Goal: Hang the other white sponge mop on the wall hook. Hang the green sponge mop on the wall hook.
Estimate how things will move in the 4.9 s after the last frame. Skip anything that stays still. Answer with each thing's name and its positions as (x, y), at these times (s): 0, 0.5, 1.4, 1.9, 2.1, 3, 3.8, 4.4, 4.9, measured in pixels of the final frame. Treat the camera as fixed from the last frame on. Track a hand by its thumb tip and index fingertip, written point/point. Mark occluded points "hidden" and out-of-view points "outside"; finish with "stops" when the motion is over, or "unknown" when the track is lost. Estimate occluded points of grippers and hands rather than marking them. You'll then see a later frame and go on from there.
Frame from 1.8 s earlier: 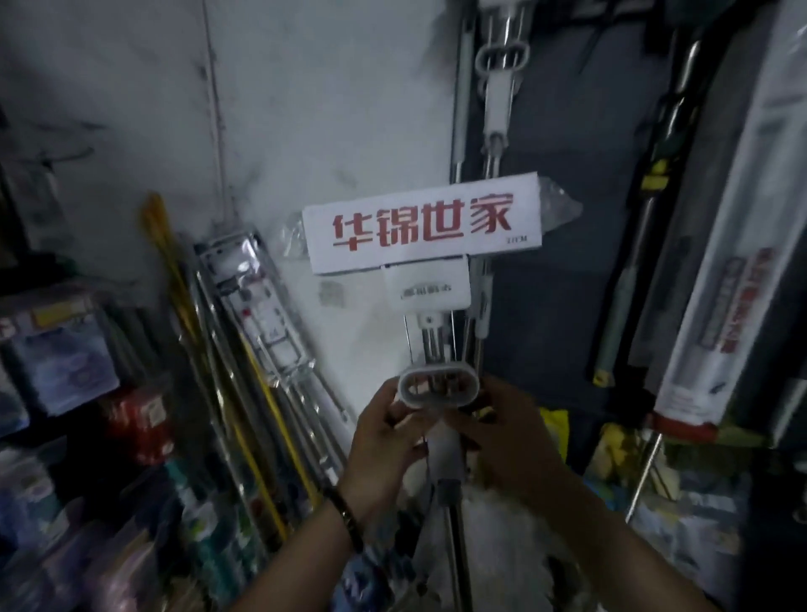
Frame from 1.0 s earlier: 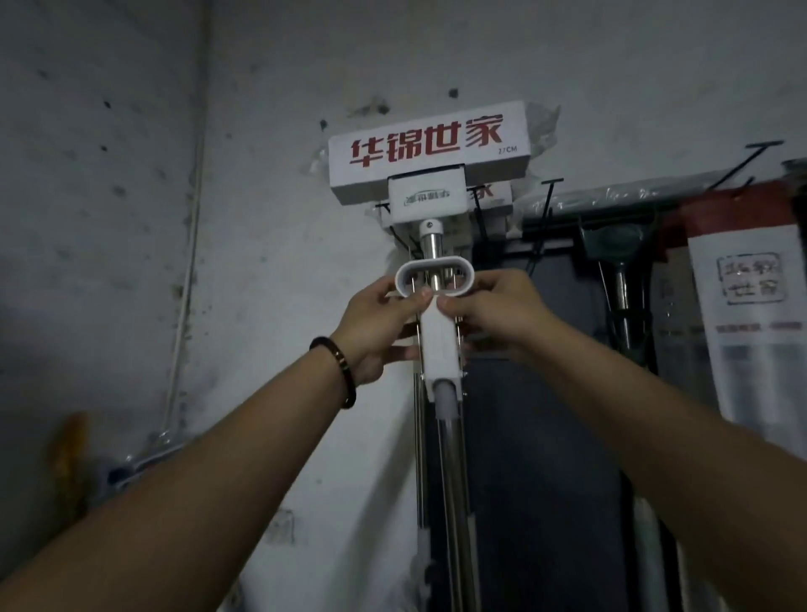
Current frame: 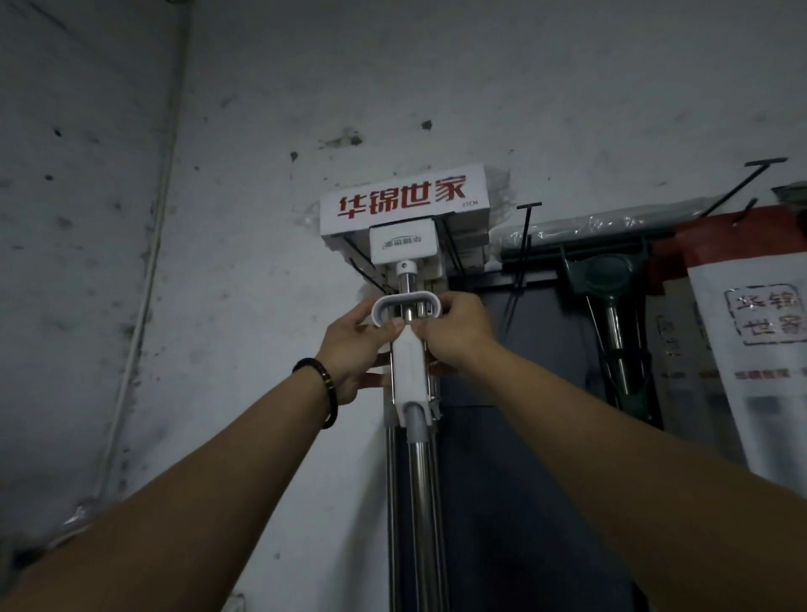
small white sponge mop (27 cm): (412, 385) (420, 393) outside stops
left hand: (404, 323)/(403, 304) (410, 376)/(385, 348) unknown
right hand: (409, 323)/(412, 313) (433, 371)/(441, 347) unknown

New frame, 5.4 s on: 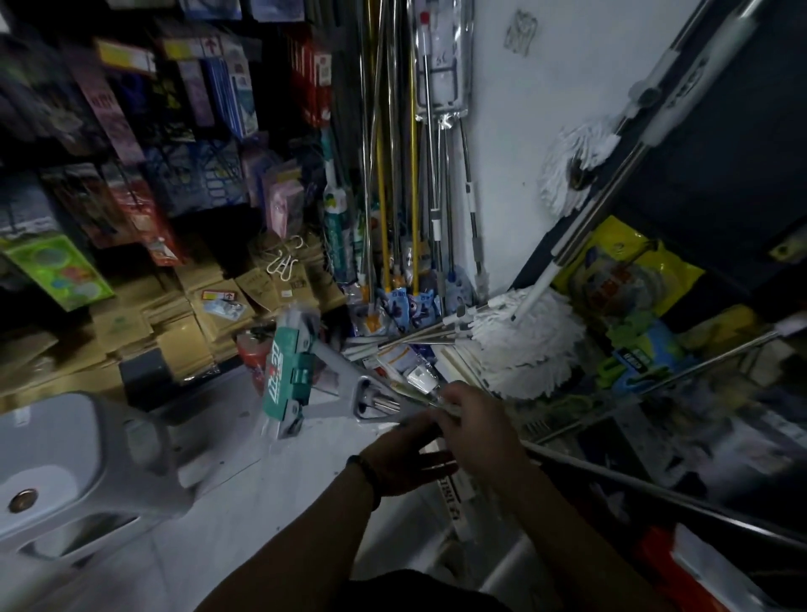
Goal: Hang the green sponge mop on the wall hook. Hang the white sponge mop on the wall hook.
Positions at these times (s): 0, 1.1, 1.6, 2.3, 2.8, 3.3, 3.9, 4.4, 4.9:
green and grey sponge mop: (485, 433) (516, 274) outside outside outside outside outside outside outside
left hand: (444, 420)/(454, 420) (523, 244)/(530, 233) outside unknown
right hand: (436, 410)/(437, 396) (555, 262)/(545, 256) outside unknown

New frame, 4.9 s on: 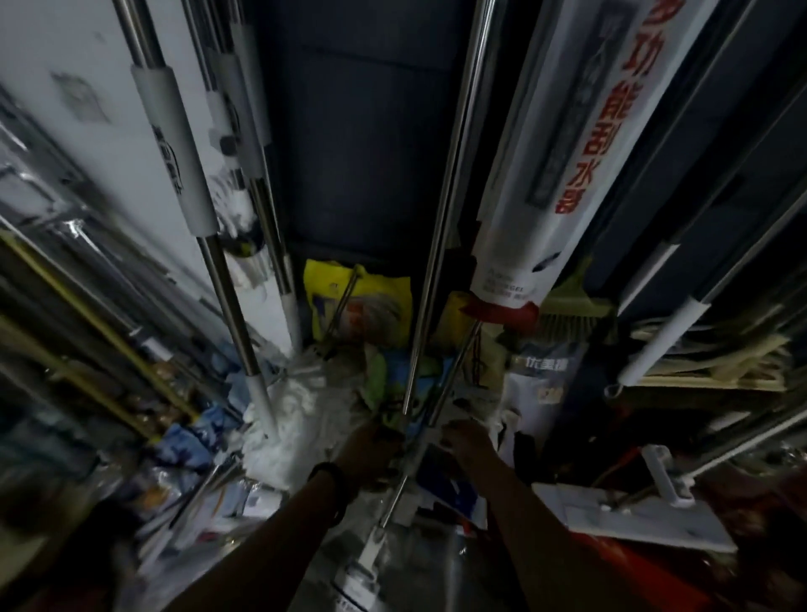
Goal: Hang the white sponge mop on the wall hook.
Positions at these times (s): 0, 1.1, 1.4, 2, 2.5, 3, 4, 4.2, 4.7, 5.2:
wide white sponge mop (38 cm): (426, 435) (429, 436) (423, 432) (326, 606) outside outside outside outside outside outside
left hand: (399, 447)/(402, 446) (401, 527)/(403, 527) (401, 564)/(402, 566) outside outside outside outside outside outside outside
right hand: (447, 437)/(438, 442) (408, 411)/(408, 410) (403, 443)/(403, 441) outside/(329, 584) outside outside outside outside outside outside

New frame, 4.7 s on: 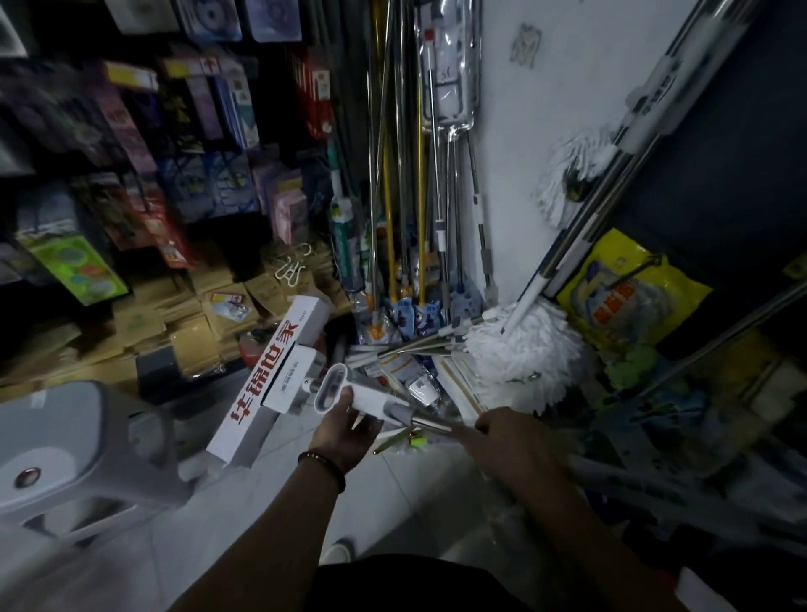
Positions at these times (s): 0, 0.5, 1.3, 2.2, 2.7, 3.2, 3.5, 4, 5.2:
wide white sponge mop (38 cm): (485, 439) (431, 403) (546, 274) outside outside outside outside outside outside
left hand: (356, 390)/(365, 395) (406, 364)/(398, 346) (536, 207)/(558, 193) unknown
right hand: (446, 418)/(483, 447) (437, 361)/(445, 350) (594, 216)/(583, 189) unknown

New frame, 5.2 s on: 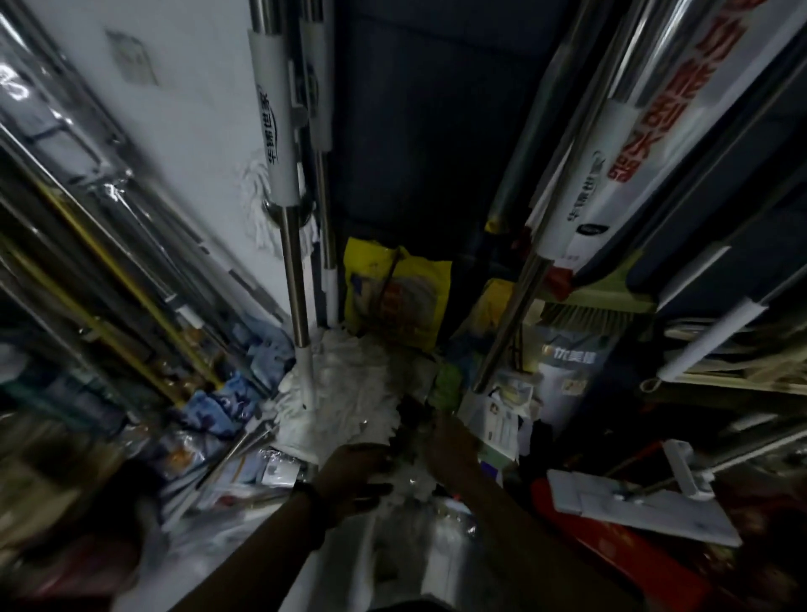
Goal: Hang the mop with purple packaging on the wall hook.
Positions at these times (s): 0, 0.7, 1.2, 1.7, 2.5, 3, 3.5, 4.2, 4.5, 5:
purple-handled mop in plastic wrap: (441, 404) (441, 404) (420, 387) (375, 398) (327, 491) outside outside outside outside outside
left hand: (383, 459)/(391, 457) (388, 425)/(394, 432) (402, 430)/(379, 418) (361, 422)/(341, 404) (349, 423)/(309, 395) (345, 500)/(305, 470) outside outside outside outside
right hand: (425, 433)/(433, 417) (428, 370)/(432, 371) (399, 370)/(394, 364) (342, 414)/(336, 381) (333, 498)/(384, 462) unknown

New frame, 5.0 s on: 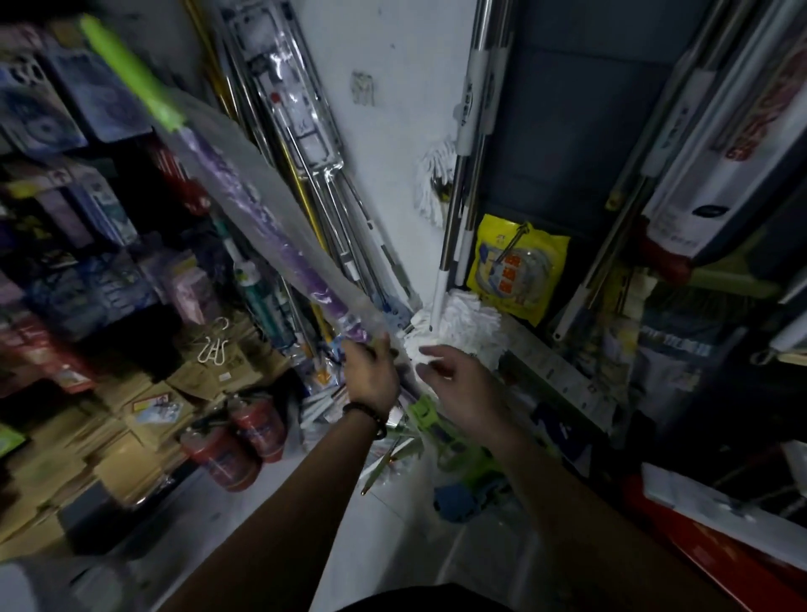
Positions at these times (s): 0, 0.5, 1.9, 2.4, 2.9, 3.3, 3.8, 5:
purple-handled mop in plastic wrap: (359, 334) (408, 292) (562, 19) outside outside outside outside outside
left hand: (381, 333)/(367, 340) (440, 338)/(432, 329) outside outside outside outside outside outside
right hand: (417, 367)/(418, 354) (404, 265)/(397, 270) outside outside outside outside outside outside

